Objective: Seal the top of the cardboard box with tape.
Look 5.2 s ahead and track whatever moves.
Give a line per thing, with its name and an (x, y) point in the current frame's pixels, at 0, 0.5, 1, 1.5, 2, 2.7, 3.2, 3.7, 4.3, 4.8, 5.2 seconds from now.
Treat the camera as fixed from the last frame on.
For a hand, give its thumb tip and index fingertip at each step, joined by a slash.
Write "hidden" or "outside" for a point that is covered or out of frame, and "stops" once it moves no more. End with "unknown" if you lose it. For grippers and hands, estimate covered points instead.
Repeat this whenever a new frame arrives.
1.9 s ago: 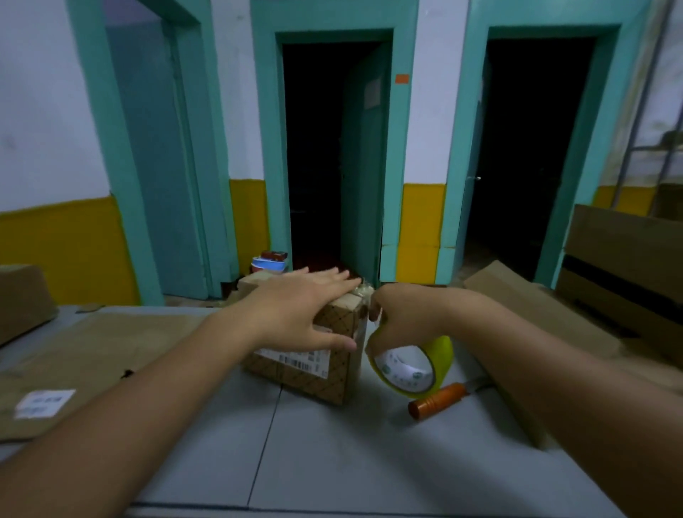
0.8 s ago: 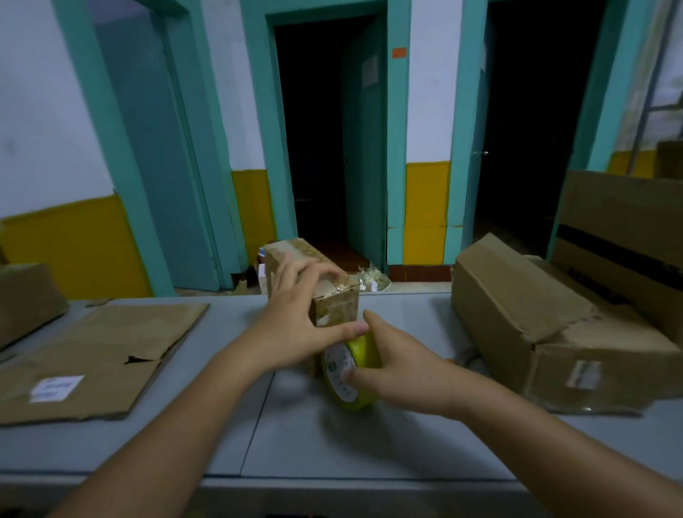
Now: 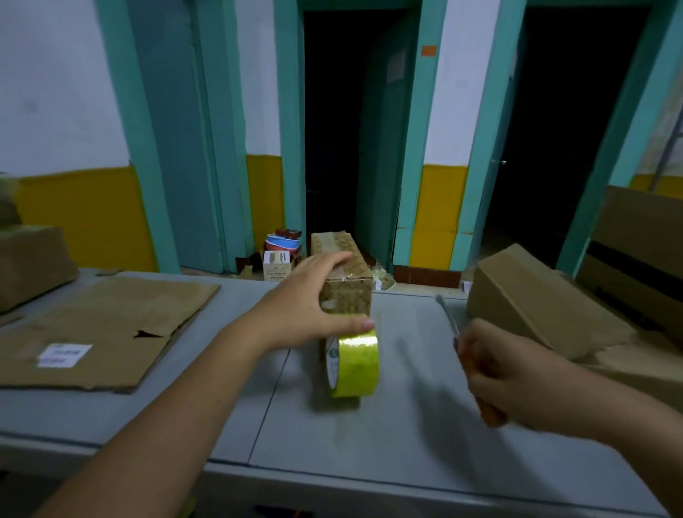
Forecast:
small patterned cardboard box: (344, 282) (338, 279) (339, 277) (338, 277) (339, 279) (337, 281) (334, 277) (341, 278) (337, 283) (323, 289) (328, 293)
yellowish packing tape roll: (352, 359) (351, 360) (350, 359) (352, 361) (351, 362) (352, 362) (351, 363) (357, 366) (357, 372) (381, 369) (395, 365)
curved knife with wooden handle: (467, 358) (388, 304) (394, 302) (387, 312) (442, 373) (446, 387) stops
left hand: (375, 325)/(356, 252) (373, 322)/(351, 252) (372, 326)/(354, 250) (371, 328)/(352, 250) (370, 332)/(350, 248) (373, 331)/(359, 252) (374, 337)/(328, 227) (381, 347)/(347, 228) (373, 321)/(351, 236) (341, 281)/(338, 241) (344, 302)/(340, 255)
right hand: (462, 378)/(455, 354) (419, 311)/(398, 300) (421, 308)/(398, 294) (410, 317)/(391, 308) (456, 381)/(449, 374) (331, 289)/(337, 258) (365, 280)/(365, 274) (358, 324)/(354, 328) (362, 330)/(354, 322) (397, 335)/(381, 320) (424, 345)/(404, 327)

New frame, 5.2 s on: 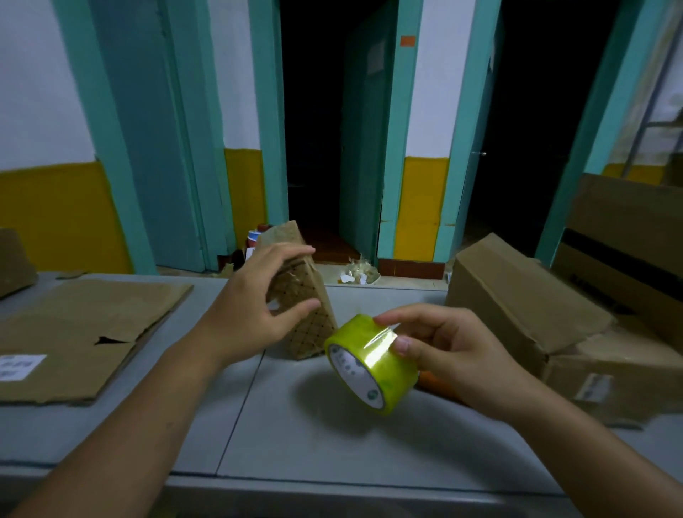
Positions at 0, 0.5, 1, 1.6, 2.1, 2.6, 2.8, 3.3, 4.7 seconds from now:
small patterned cardboard box: (297, 290) (360, 283) (370, 280) stops
yellowish packing tape roll: (370, 363) (393, 350) (386, 339) (341, 288) (337, 302) (341, 316) (339, 315) (340, 319) (338, 325)
left hand: (318, 299)/(312, 250) (355, 313)/(358, 251) (366, 296)/(385, 279) (356, 307)/(356, 258) (351, 332)/(356, 273) (352, 351)/(364, 289) (351, 349)/(361, 290) (352, 354)/(363, 296) (354, 339)/(364, 298)
right hand: (400, 341)/(379, 323) (422, 324)/(404, 310) (419, 307)/(400, 297) (376, 275)/(367, 259) (374, 289)/(367, 277) (378, 303)/(371, 295) (380, 303)/(372, 296) (378, 306)/(374, 302) (376, 307)/(375, 284)

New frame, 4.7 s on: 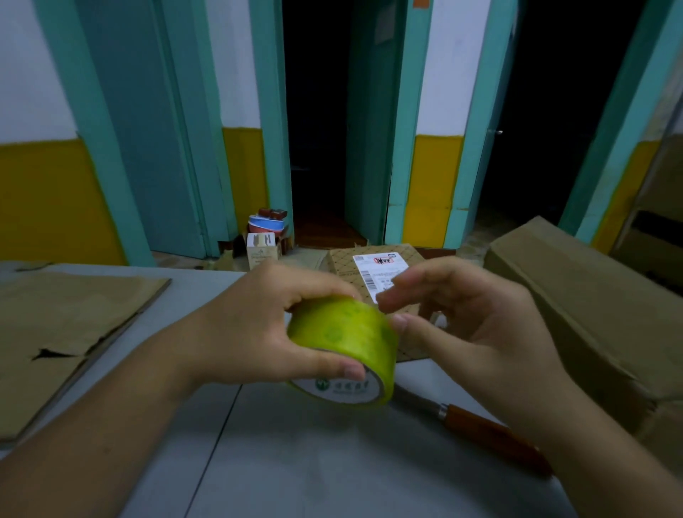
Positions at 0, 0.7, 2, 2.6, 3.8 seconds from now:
small patterned cardboard box: (382, 286) (382, 286) (382, 286) (400, 311) (382, 242)
yellowish packing tape roll: (341, 350) (338, 349) (327, 340) outside (424, 505)
left hand: (366, 374)/(381, 312) (361, 353)/(372, 300) (310, 361)/(308, 390) (369, 325)/(369, 315) (329, 291)/(350, 202)
right hand: (398, 322)/(395, 289) (397, 316)/(412, 320) (612, 155)/(620, 116) (522, 136)/(572, 105) (448, 142)/(487, 110)

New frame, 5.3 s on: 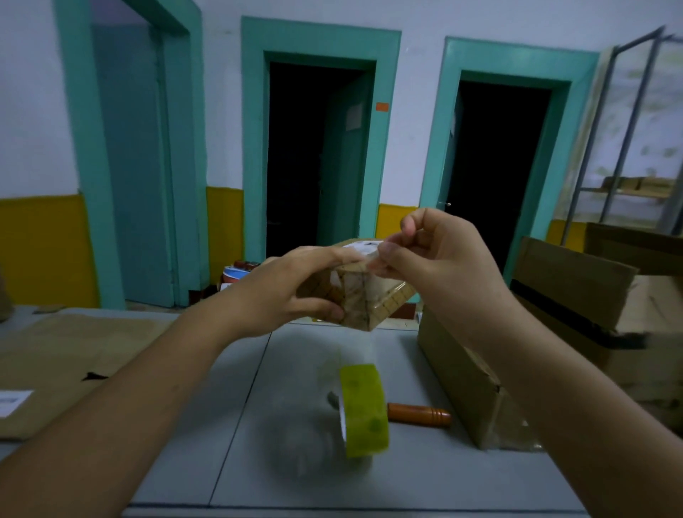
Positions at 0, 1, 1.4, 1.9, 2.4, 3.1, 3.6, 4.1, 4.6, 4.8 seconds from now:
small patterned cardboard box: (368, 288) (395, 325) (398, 323) (394, 323) (394, 330) (394, 335) (390, 333) (371, 316) (385, 308) (379, 306)
yellowish packing tape roll: (363, 410) (357, 448) (364, 437) (363, 439) (358, 453) (361, 462) (361, 466) (338, 411) (321, 379) (315, 370)
left hand: (339, 309)/(362, 252) (346, 334)/(376, 289) (353, 331)/(382, 286) (348, 332)/(378, 282) (353, 337)/(376, 298) (352, 339)/(372, 301) (347, 341)/(367, 286) (324, 329)/(341, 293) (319, 303)/(311, 248) (343, 298)/(328, 214)
right hand: (387, 249)/(401, 247) (393, 254)/(408, 255) (399, 254)/(412, 253) (396, 255)/(408, 256) (386, 258)/(399, 256) (363, 282)/(383, 270) (354, 281)/(373, 263) (388, 351)/(360, 266) (388, 326)/(362, 260) (378, 318)/(355, 257)

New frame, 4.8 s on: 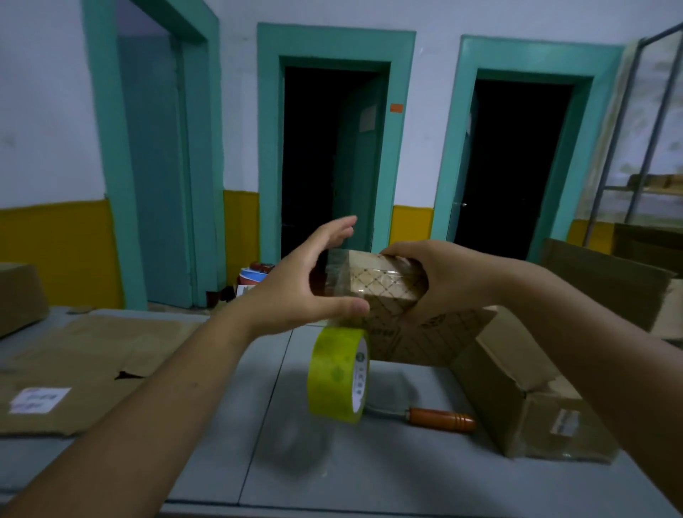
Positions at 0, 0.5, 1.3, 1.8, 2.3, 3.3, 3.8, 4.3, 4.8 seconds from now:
small patterned cardboard box: (403, 310) (383, 334) (373, 327) (358, 328) (351, 328) (358, 322) (363, 323) (357, 329) (345, 316)
curved knife with wooden handle: (416, 417) (416, 417) (442, 378) (370, 318) (362, 321) (370, 334) (422, 420) (416, 419) (416, 419)
left hand: (369, 302)/(352, 218) (349, 319)/(351, 265) (343, 328)/(352, 295) (337, 355)/(339, 285) (338, 358)/(341, 286) (342, 370)/(342, 287) (347, 375)/(339, 278) (344, 377)/(338, 276) (343, 369)/(326, 273)
right hand: (402, 321)/(377, 260) (369, 325)/(353, 283) (439, 382)/(436, 380) (374, 323)/(363, 309) (365, 328)/(360, 317) (373, 342)/(365, 327) (416, 430)/(413, 420) (320, 318)/(325, 293) (327, 333)/(327, 296)

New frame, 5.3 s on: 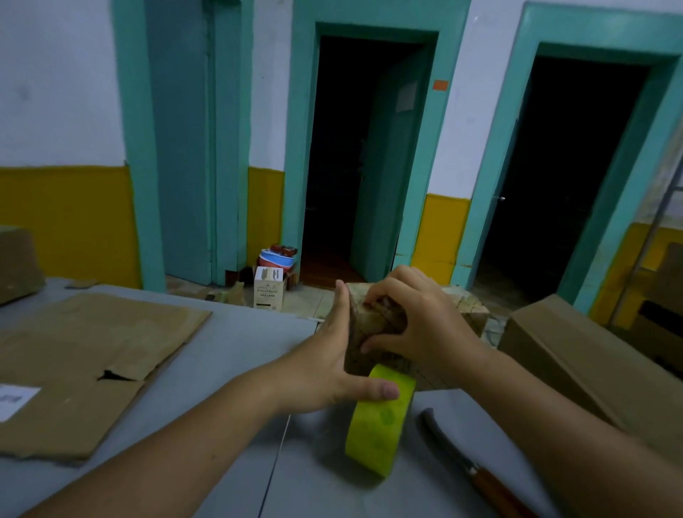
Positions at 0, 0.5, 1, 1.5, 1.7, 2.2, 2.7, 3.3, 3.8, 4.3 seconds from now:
small patterned cardboard box: (390, 326) (387, 321) (405, 333) (447, 314) (445, 313) (416, 349) (442, 320) (412, 334) (384, 343) (381, 343)
left hand: (403, 388)/(346, 275) (398, 385)/(343, 272) (386, 380)/(342, 269) (386, 378)/(350, 270) (389, 377)/(350, 273) (388, 374)/(345, 268) (388, 380)/(360, 279) (393, 385)/(361, 262) (396, 385)/(379, 286) (398, 388)/(379, 288)
right hand: (365, 345)/(365, 298) (351, 324)/(358, 292) (358, 341)/(345, 324) (346, 329)/(344, 319) (345, 324)/(341, 292) (356, 333)/(345, 319) (342, 315)/(337, 309) (448, 328)/(438, 285) (421, 315)/(427, 287) (396, 365)/(418, 398)

